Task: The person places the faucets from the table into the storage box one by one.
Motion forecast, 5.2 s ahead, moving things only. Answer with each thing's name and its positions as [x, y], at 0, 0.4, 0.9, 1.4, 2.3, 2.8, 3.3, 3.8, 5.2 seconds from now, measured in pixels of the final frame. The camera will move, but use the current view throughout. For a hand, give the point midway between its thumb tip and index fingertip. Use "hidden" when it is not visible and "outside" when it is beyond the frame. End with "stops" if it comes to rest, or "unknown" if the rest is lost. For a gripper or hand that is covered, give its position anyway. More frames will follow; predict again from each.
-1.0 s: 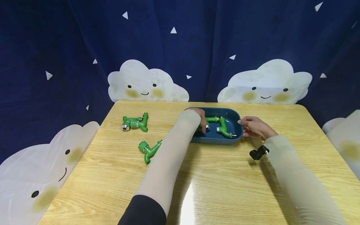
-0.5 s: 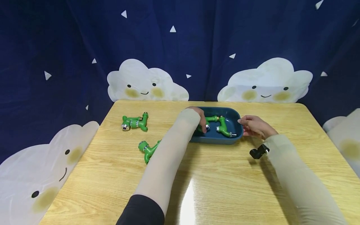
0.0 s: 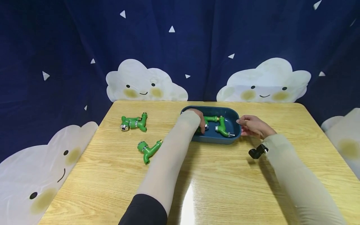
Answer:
left hand: [204, 127] [204, 128] [205, 129] [205, 128] [201, 128] [202, 119] [200, 110] [190, 110] [158, 132]

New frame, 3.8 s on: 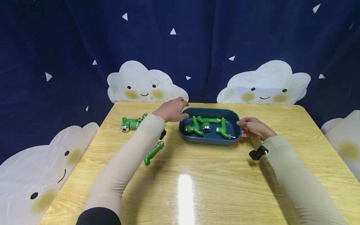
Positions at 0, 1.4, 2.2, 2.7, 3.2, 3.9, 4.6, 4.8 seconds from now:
left hand: [190, 111] [159, 133] [152, 143] [156, 152] stops

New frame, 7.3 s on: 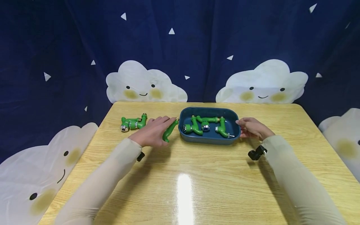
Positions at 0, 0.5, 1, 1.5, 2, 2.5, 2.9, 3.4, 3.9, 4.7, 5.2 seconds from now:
green faucet: [169, 130] [179, 124] [186, 123] [192, 121] [196, 120] [199, 120] [204, 121] [211, 121] [215, 125] [219, 127] [222, 129]
left hand: [174, 130] [184, 126] [192, 124] [197, 122] [201, 120] [204, 121] [208, 122] [215, 123] [218, 127] [219, 132] [223, 134]

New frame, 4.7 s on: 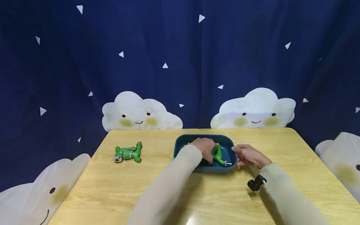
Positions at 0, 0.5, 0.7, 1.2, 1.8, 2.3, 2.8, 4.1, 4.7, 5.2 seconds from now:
green faucet: [214, 151] [218, 154] [218, 154] [218, 156] stops
left hand: [214, 157] [218, 158] [219, 159] [214, 160] [214, 158] [214, 156] [214, 148] [174, 136] [145, 146] [133, 153]

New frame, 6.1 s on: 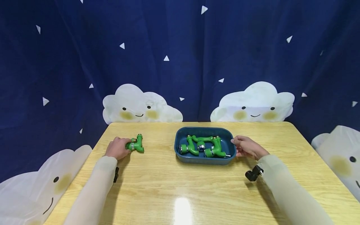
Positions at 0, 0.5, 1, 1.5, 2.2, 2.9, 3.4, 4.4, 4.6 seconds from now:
green faucet: [137, 146] [137, 145] [138, 145] [140, 144] [146, 138] [159, 130] [166, 131] [184, 135] [188, 136]
left hand: [133, 145] [134, 145] [135, 145] [136, 144] [142, 138] [154, 130] [161, 130] [180, 134] [183, 134]

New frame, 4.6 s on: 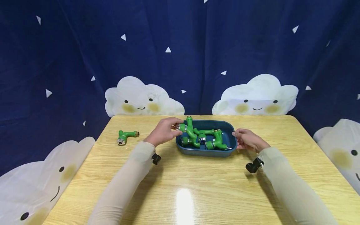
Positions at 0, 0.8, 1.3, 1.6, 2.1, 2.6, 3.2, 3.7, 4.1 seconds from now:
green faucet: [189, 129] [201, 135] [203, 137] [203, 137] [204, 137] [203, 138] [204, 139] stops
left hand: [185, 127] [197, 133] [199, 135] [200, 134] [201, 135] [200, 135] [200, 137] stops

